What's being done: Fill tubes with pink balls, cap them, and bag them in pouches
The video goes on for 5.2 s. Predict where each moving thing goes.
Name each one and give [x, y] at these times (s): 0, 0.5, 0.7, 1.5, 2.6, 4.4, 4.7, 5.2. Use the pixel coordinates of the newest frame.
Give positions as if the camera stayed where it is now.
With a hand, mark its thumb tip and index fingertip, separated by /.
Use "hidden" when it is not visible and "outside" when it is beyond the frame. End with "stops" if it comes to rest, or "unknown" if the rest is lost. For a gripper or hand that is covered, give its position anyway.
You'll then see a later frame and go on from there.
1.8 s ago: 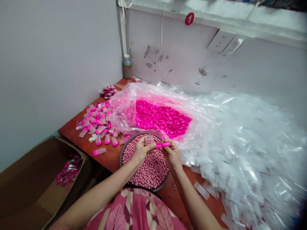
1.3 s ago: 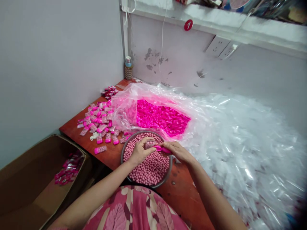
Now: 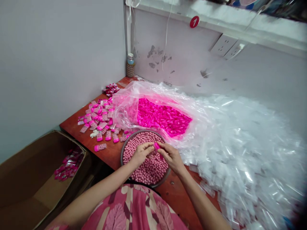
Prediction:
clear tubes of pink balls: [151, 148] [149, 145] [152, 148] [115, 101] hidden hidden hidden hidden
pink caps: [157, 147] [159, 144] [158, 146] [119, 97] hidden hidden hidden hidden
clear tubes of pink balls: hidden hidden hidden [148, 145] [148, 148] [155, 144] [153, 146] [150, 153]
pink caps: hidden hidden hidden hidden hidden hidden [164, 148] [156, 152]
left hand: [154, 147]/[158, 146] [152, 144]/[155, 140] [154, 147]/[158, 144] [119, 100]/[117, 95] [148, 147]/[151, 145] [155, 142]/[157, 141] [153, 147]/[156, 146] [152, 153]/[156, 153]
right hand: [159, 150]/[157, 143] [169, 144]/[163, 143] [163, 142]/[155, 144] [154, 141]/[154, 139] [151, 151]/[150, 148] unknown

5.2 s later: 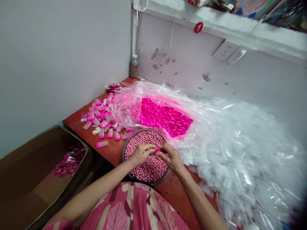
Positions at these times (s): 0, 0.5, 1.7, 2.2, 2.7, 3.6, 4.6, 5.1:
clear tubes of pink balls: [152, 150] [150, 142] [121, 103] hidden hidden hidden hidden hidden
pink caps: [158, 149] [158, 139] [124, 97] hidden hidden hidden hidden hidden
bunch of clear tubes: hidden hidden hidden [198, 186] [186, 190] [178, 181] [171, 159] [168, 166]
left hand: [155, 150]/[158, 150] [151, 137]/[155, 136] [122, 96]/[118, 95] [162, 147]/[162, 145] [185, 185]/[189, 185] [178, 185]/[187, 175] [175, 165]/[174, 154] [169, 175]/[170, 150]
right hand: [157, 152]/[157, 150] [167, 147]/[165, 141] [163, 160]/[159, 160] [199, 190]/[198, 187] [187, 191]/[186, 197] unknown

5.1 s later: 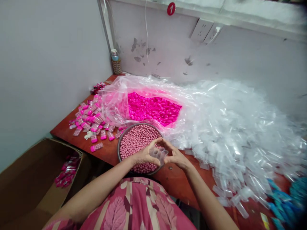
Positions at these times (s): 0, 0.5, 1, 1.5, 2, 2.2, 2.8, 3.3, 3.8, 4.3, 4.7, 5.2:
bunch of clear tubes: [159, 154] [147, 148] [142, 143] [142, 143] [144, 143] [143, 141] [141, 139] [142, 144] [143, 144] [145, 142] [144, 138] [140, 133]
pink caps: hidden hidden hidden hidden hidden hidden hidden hidden hidden hidden [170, 116] [165, 122]
left hand: [160, 162]/[160, 139] [141, 137]/[146, 136] [141, 137]/[142, 133] [135, 144]/[138, 138] [143, 146]/[142, 145] [144, 144]/[145, 140] [143, 142]/[143, 136] [143, 146]/[145, 142] [145, 147]/[146, 142] [143, 143]/[145, 139] [144, 140]/[146, 137] [142, 133]/[143, 129]
right hand: [164, 161]/[159, 140] [146, 153]/[146, 141] unknown

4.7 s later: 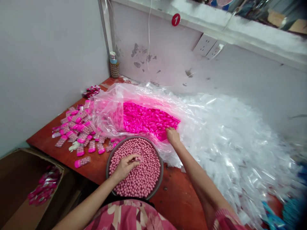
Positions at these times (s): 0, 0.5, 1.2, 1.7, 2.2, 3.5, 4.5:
bunch of clear tubes: [138, 159] [134, 154] [136, 162] [137, 164] [138, 165] [135, 171] [134, 169]
pink caps: [168, 130] [163, 139] [151, 161] [147, 165] [147, 169] [141, 168] [144, 167]
left hand: [138, 162]/[141, 158] [136, 154]/[138, 148] [136, 163]/[138, 158] [138, 165]/[139, 159] [140, 166]/[142, 160] [139, 173]/[143, 168] [137, 169]/[142, 164]
right hand: [166, 132]/[163, 132] [163, 134]/[162, 134] [150, 162]/[155, 158] [145, 168]/[143, 161] [148, 166]/[147, 159] [142, 174]/[142, 169] [152, 166]/[147, 161]

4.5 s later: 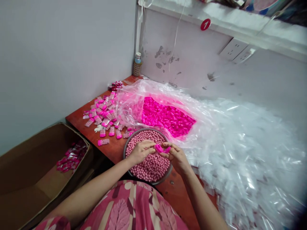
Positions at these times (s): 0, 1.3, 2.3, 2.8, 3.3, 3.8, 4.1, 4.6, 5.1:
bunch of clear tubes: [153, 149] [112, 113] hidden hidden hidden hidden hidden hidden hidden
clear tubes of pink balls: hidden [151, 146] [153, 148] [150, 145] [150, 141] [161, 138] [160, 145] [155, 147] [157, 149]
pink caps: hidden hidden hidden hidden [184, 130] [167, 137] [171, 138] [161, 144] [162, 146]
left hand: [156, 150]/[159, 146] [118, 112]/[116, 106] [151, 148]/[153, 145] [152, 147]/[151, 144] [151, 143]/[151, 142] [163, 140]/[164, 137] [161, 147]/[162, 142] [160, 149]/[163, 148] [161, 151]/[163, 152]
right hand: [169, 149]/[165, 145] [156, 145]/[156, 143] [155, 153]/[155, 148] [170, 138]/[168, 137] [183, 130]/[181, 129] [170, 143]/[167, 136] [170, 145]/[168, 140] [165, 151]/[159, 141] [163, 151]/[159, 138]

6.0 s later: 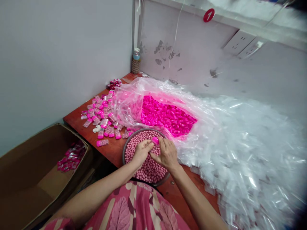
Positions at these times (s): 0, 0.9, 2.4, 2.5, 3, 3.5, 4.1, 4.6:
clear tubes of pink balls: [151, 145] [115, 106] hidden hidden hidden hidden hidden hidden
pink caps: [155, 141] [118, 101] hidden hidden hidden hidden hidden hidden
pink-capped tube of balls: hidden [149, 145] [138, 130] [132, 126] hidden hidden hidden hidden
left hand: [155, 143]/[156, 144] [119, 104]/[119, 104] [139, 131]/[139, 130] [133, 124]/[133, 125] [137, 131]/[138, 126] [150, 148]/[153, 146] [150, 149]/[153, 147] [152, 146]/[154, 145]
right hand: [153, 150]/[157, 137] [152, 145]/[153, 141] [141, 140]/[149, 122] [146, 140]/[152, 126] [150, 147]/[153, 143] [154, 152]/[155, 143] [154, 154]/[154, 148] [155, 152]/[155, 147]

